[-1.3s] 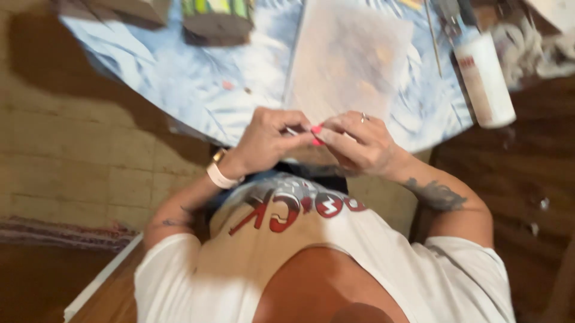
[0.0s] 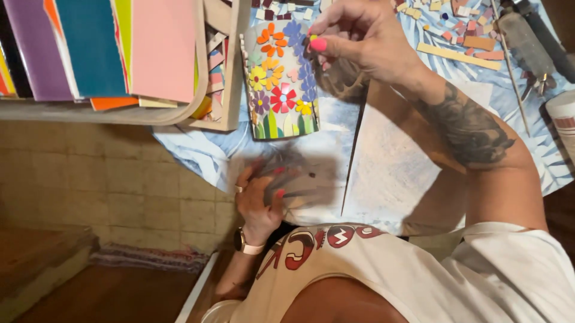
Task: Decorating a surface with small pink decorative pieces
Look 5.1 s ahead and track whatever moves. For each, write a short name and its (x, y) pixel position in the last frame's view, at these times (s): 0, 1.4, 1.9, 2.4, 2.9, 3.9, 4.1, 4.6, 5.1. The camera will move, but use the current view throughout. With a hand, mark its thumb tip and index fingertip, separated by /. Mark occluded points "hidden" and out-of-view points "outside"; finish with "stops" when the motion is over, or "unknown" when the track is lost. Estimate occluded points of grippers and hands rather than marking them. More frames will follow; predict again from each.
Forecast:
small pink mosaic tile piece: (312, 38) (295, 56) (291, 59) hidden hidden hidden hidden (386, 240) (400, 253)
left hand: (279, 190)/(272, 181) (272, 190)/(269, 181) (273, 190)/(270, 182) (272, 190)/(270, 183) (271, 192)/(270, 183) (272, 197)/(279, 183) (313, 210)/(309, 203) (393, 262)/(397, 253) (403, 263)/(403, 256)
right hand: (316, 42)/(314, 33) (299, 53)/(295, 48) (294, 55)/(291, 50) (300, 62)/(301, 53) (287, 74)/(297, 61) (331, 103)/(332, 99) (360, 162)/(369, 154) (393, 241)/(409, 227) (407, 248)/(416, 233)

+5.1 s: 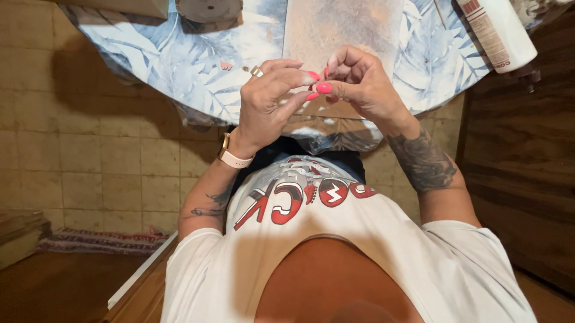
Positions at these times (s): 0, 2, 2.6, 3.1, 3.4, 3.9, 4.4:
small pink mosaic tile piece: (314, 88) hidden hidden hidden hidden (358, 111) (344, 111)
left hand: (315, 92)/(312, 79) (324, 149)/(325, 113) (325, 152)/(326, 112) (327, 153)/(326, 111) (325, 152)/(326, 114) (335, 114)/(341, 91) (337, 111)/(342, 105)
right hand: (322, 86)/(329, 73) (302, 53)/(310, 58) (307, 50)/(314, 56) (329, 76)/(344, 87) (318, 62)/(329, 69) (359, 103)/(370, 121) (349, 103)/(358, 122)

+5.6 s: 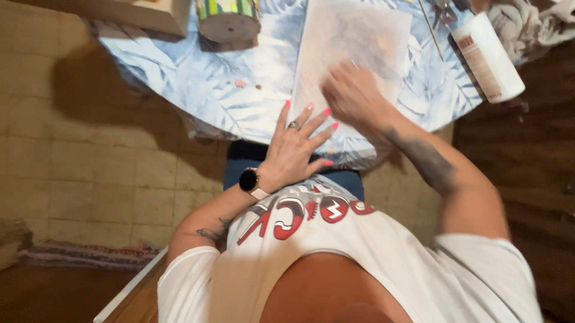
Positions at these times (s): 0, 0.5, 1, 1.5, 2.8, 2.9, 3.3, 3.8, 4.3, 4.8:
left hand: (330, 164)/(334, 127) (327, 165)/(338, 128) (325, 166)/(336, 126) (326, 165)/(333, 126) (343, 124)/(350, 111) (342, 123)/(348, 111) (337, 132)/(334, 119) (317, 158)/(319, 130) (339, 125)/(343, 106) (339, 124)/(342, 115)
right hand: (325, 84)/(334, 94) (303, 54)/(314, 57) (315, 70)/(325, 72) (346, 103)/(353, 110) (352, 111)/(349, 127) (354, 111)/(346, 125) (349, 118)/(353, 124) (306, 93)/(318, 95) (354, 119)/(356, 127) (349, 117)/(354, 131)

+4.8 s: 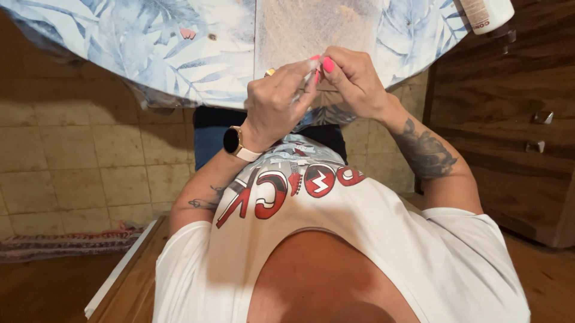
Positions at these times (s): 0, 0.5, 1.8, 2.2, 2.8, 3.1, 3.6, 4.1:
small pink mosaic tile piece: (321, 68) (318, 69) hidden hidden (310, 80) (309, 82) (313, 87) (305, 84)
left hand: (313, 74)/(316, 61) (312, 75)/(315, 63) (300, 119)/(294, 82) (299, 122)/(294, 84) (303, 90)/(304, 71) (301, 89)/(302, 81) (305, 91)/(306, 78) (299, 91)/(300, 77)
right hand: (325, 63)/(332, 80) (321, 65)/(319, 84) (322, 76)/(332, 76) unknown

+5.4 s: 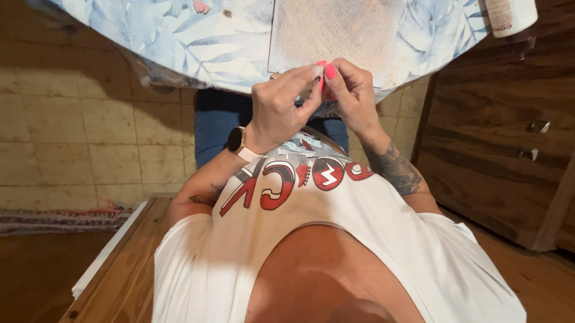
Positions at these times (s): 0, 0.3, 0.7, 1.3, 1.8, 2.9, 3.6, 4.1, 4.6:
small pink mosaic tile piece: (323, 74) (319, 74) hidden hidden hidden hidden (320, 58) (321, 58) hidden
left hand: (316, 79)/(321, 68) (310, 82)/(314, 66) (305, 97)/(299, 69) (305, 104)/(299, 68) (303, 86)/(304, 56) (304, 100)/(299, 69) (310, 73)/(319, 50) (310, 72)/(317, 50) (316, 78)/(322, 50)

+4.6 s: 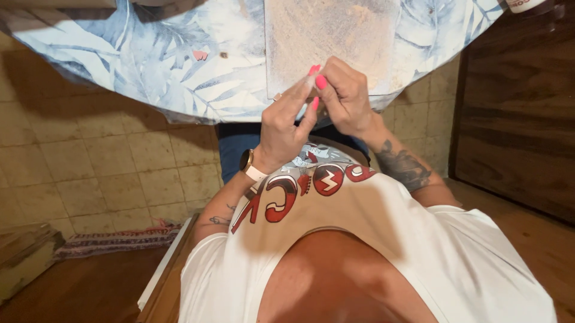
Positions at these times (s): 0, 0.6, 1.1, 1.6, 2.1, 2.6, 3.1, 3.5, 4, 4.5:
left hand: (314, 100)/(313, 75) (311, 125)/(304, 87) (310, 129)/(305, 88) (312, 102)/(308, 73) (306, 93)/(307, 70) (305, 91)/(308, 75) (305, 92)/(309, 79) (302, 120)/(294, 102) (300, 121)/(293, 101) (286, 123)/(281, 102)
right hand: (321, 79)/(322, 93) (341, 79)/(352, 82) (295, 43)/(306, 47) (331, 78)/(339, 93) (316, 73)/(322, 94) (319, 74)/(325, 94) (318, 78)/(324, 98) (292, 76)/(300, 71) (294, 75)/(305, 74) (294, 59)/(312, 57)

